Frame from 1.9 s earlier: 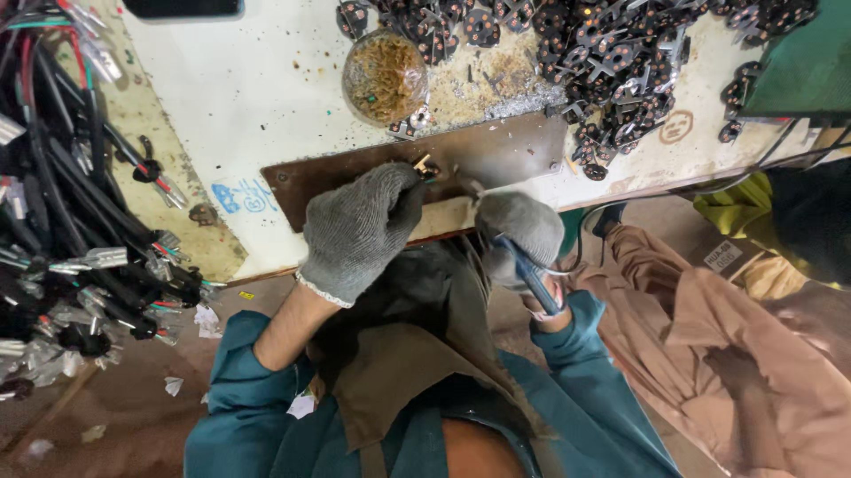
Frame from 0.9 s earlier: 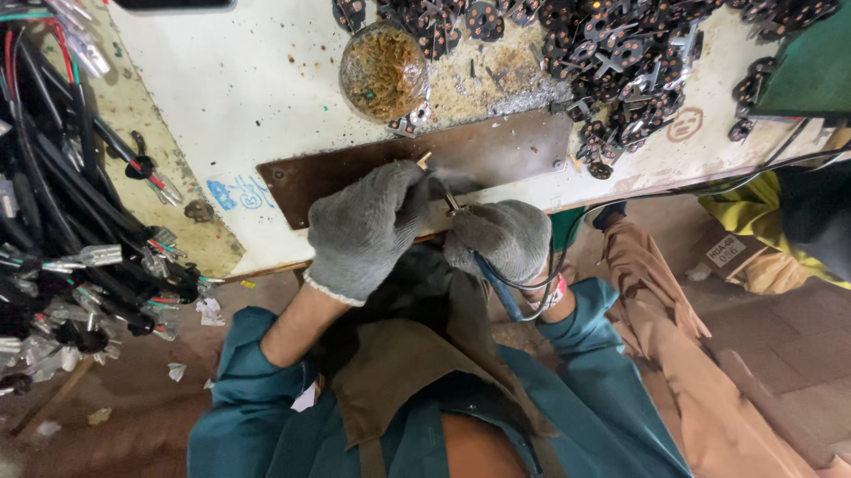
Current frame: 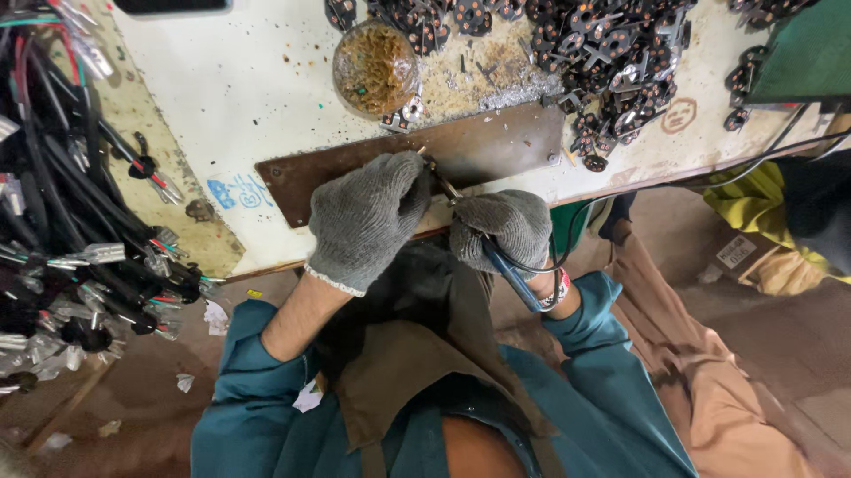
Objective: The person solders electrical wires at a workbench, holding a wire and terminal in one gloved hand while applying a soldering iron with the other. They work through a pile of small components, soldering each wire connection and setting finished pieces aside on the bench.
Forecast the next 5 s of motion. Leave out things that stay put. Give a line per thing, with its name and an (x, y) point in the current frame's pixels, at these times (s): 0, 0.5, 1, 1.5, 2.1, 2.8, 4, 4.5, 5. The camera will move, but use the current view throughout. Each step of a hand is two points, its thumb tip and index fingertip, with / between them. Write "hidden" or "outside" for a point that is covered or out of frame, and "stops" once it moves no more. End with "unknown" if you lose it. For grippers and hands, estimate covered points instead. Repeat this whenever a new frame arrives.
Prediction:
blue-handled soldering iron: (488, 244) (476, 251) (476, 256) (483, 258) (556, 269) (501, 222) (502, 226) (504, 227) (530, 218)
black cable with red and green wires: hidden hidden hidden hidden hidden hidden (408, 206) (409, 212) (310, 109)
round black terminal disc: (428, 162) (427, 163) (426, 170) (426, 168) (419, 172) (421, 173) (425, 162) (416, 170) (289, 45)
left hand: (423, 179)/(414, 166) (424, 186)/(419, 170) (421, 196)/(412, 179) (423, 192)/(416, 172) (418, 180)/(409, 185) (425, 192)/(409, 180) (418, 216)/(413, 211) (412, 233)/(413, 220) (343, 148)/(335, 141)
right hand: (460, 219)/(464, 213) (446, 243)/(451, 230) (453, 251)/(453, 230) (469, 242)/(464, 229) (491, 219)/(493, 214) (454, 184)/(457, 174) (435, 218)/(442, 206) (430, 222)/(439, 200) (462, 181)/(475, 178)

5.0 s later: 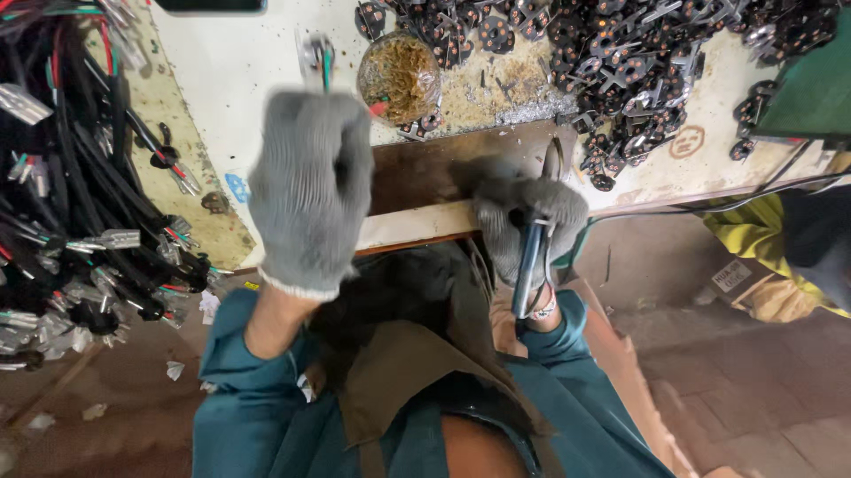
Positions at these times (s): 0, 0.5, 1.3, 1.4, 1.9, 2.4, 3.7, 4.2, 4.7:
blue-handled soldering iron: (537, 232) (505, 237) (483, 229) (486, 227) (491, 226) (487, 264) (481, 262) (537, 224) (577, 236)
black cable with red and green wires: (332, 113) (394, 217) (432, 230) (429, 210) (423, 191) (423, 190) hidden (429, 192) (394, 191)
round black terminal disc: (318, 50) (403, 180) (421, 181) (423, 182) (433, 182) (433, 183) (433, 183) (436, 185) (402, 184)
left hand: (360, 153)/(354, 146) (409, 228)/(402, 217) (433, 225)/(429, 215) (434, 217)/(428, 206) (425, 195)/(418, 186) (428, 196)/(418, 190) (425, 204)/(418, 193) (430, 199)/(423, 191) (395, 195)/(387, 190)
right hand: (473, 191)/(485, 190) (446, 207)/(463, 192) (439, 224)/(467, 193) (438, 221)/(462, 191) (440, 221)/(454, 189) (456, 251)/(463, 232) (455, 247)/(460, 236) (489, 240)/(480, 210) (545, 183)/(566, 183)

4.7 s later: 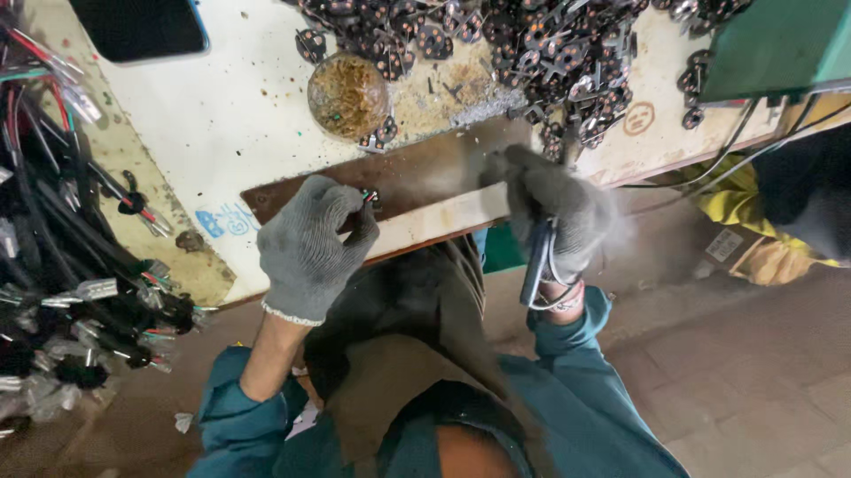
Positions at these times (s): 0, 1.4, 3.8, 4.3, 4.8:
blue-handled soldering iron: (547, 223) (530, 264) (490, 206) (483, 202) (478, 202)
left hand: (365, 209)/(356, 205) (369, 209)/(361, 211) (62, 281)/outside (80, 326)/outside (34, 287)/outside
right hand: (509, 177)/(527, 174) (460, 209)/(474, 193) (448, 181)/(482, 171) (440, 180)/(474, 171) (433, 173)/(457, 166)

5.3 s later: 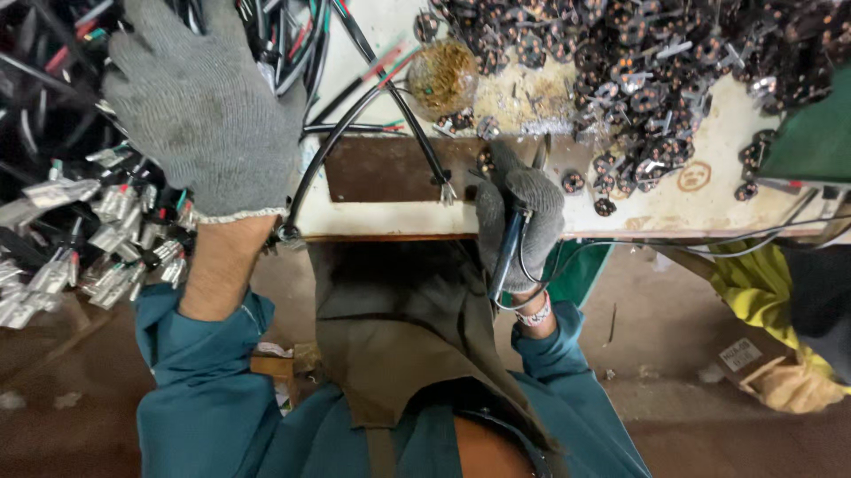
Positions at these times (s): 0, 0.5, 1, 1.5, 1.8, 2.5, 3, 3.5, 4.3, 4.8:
blue-handled soldering iron: (517, 223) (456, 234) (477, 251) (515, 272) (529, 263) (513, 281) (517, 283) (517, 258) (556, 249) (525, 238)
bundle of black cables with clear connectors: (133, 146) (184, 147) stops
black cable with red and green wires: (399, 101) (394, 109) (393, 136) (419, 255) (407, 235) (435, 244) (445, 249) (445, 240) (426, 232) (414, 148)
left hand: (283, 94)/(204, 5) (333, 188)/(312, 151) (316, 216)/(275, 173) (388, 279)/(388, 251) (412, 237)/(410, 232) (425, 249)/(428, 232) (435, 268)/(434, 246) (432, 249)/(432, 239) (432, 235)/(431, 232) (434, 137)/(421, 130)
right hand: (484, 190)/(511, 182) (420, 194)/(453, 190) (429, 231)/(464, 223) (466, 238)/(496, 229) (495, 224)/(487, 231) (453, 256)/(455, 241) (458, 245)/(466, 237) (452, 248)/(466, 235) (503, 208)/(536, 203) (477, 208)/(503, 188)

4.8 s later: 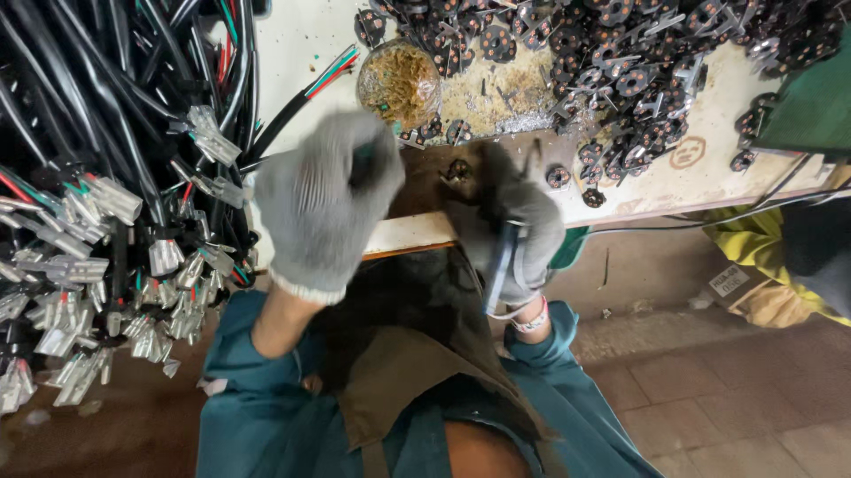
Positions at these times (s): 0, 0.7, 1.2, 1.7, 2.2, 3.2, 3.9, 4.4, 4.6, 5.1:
blue-handled soldering iron: (511, 232) (511, 266) (493, 265) (492, 265) (504, 267) (603, 279) (500, 263) (512, 246) stops
round black terminal disc: (459, 171) (459, 171) (439, 181) (442, 188) (444, 180) (431, 189) (430, 183) (432, 184) (434, 190) (436, 196)
black cable with red and green wires: (379, 149) hidden hidden hidden hidden hidden (415, 228) (417, 217) (420, 224) (431, 221)
left hand: (398, 142)/(382, 138) (425, 206)/(419, 195) (430, 206)/(423, 189) (436, 198)/(429, 183) (434, 205)/(427, 193) (421, 196)/(416, 191) (427, 192)/(414, 190) (420, 230)/(419, 215) (419, 237)/(419, 226) (427, 233)/(429, 220)
right hand: (456, 204)/(482, 182) (477, 226)/(499, 220) (469, 243)/(471, 230) (474, 230)/(474, 223) (458, 252)/(467, 234) (558, 254)/(578, 234) (440, 246)/(446, 234) (441, 226)/(453, 219) (452, 226)/(483, 201) (456, 225)/(464, 213)

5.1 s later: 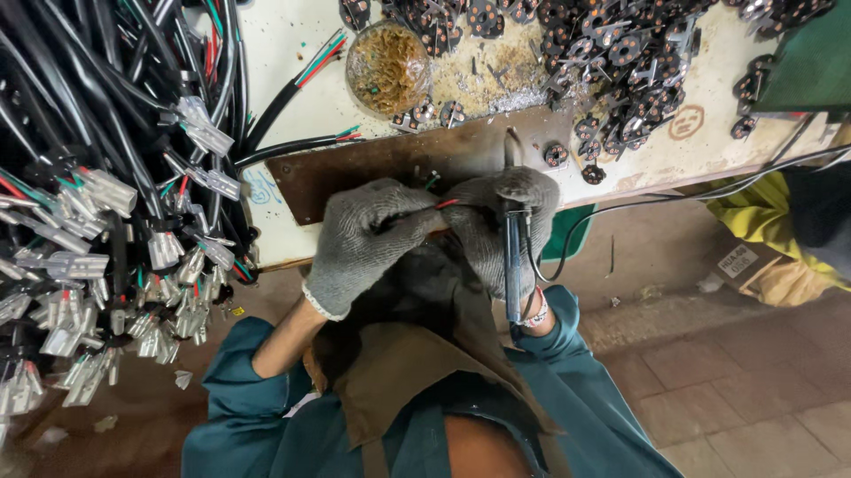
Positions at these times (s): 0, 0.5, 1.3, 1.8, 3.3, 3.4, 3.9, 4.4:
blue-handled soldering iron: (513, 226) (534, 233) (478, 224) (482, 223) (495, 262) (488, 260) (492, 257) (484, 263)
round black terminal disc: (431, 178) (350, 110) (404, 156) (428, 176) (431, 184) stops
black cable with red and green wires: (428, 208) (371, 155) (422, 213) (420, 186) (425, 190) hidden hidden hidden
left hand: (425, 221)/(427, 208) (386, 165)/(380, 157) (411, 218)/(413, 203) (417, 198)/(410, 184) (424, 198)/(419, 185) stops
right hand: (454, 211)/(461, 199) (475, 206)/(488, 182) (445, 221)/(463, 196) (434, 213)/(457, 187) (464, 238)/(466, 230) (459, 239)/(464, 224) (464, 237)/(468, 224) (459, 247)/(462, 233)

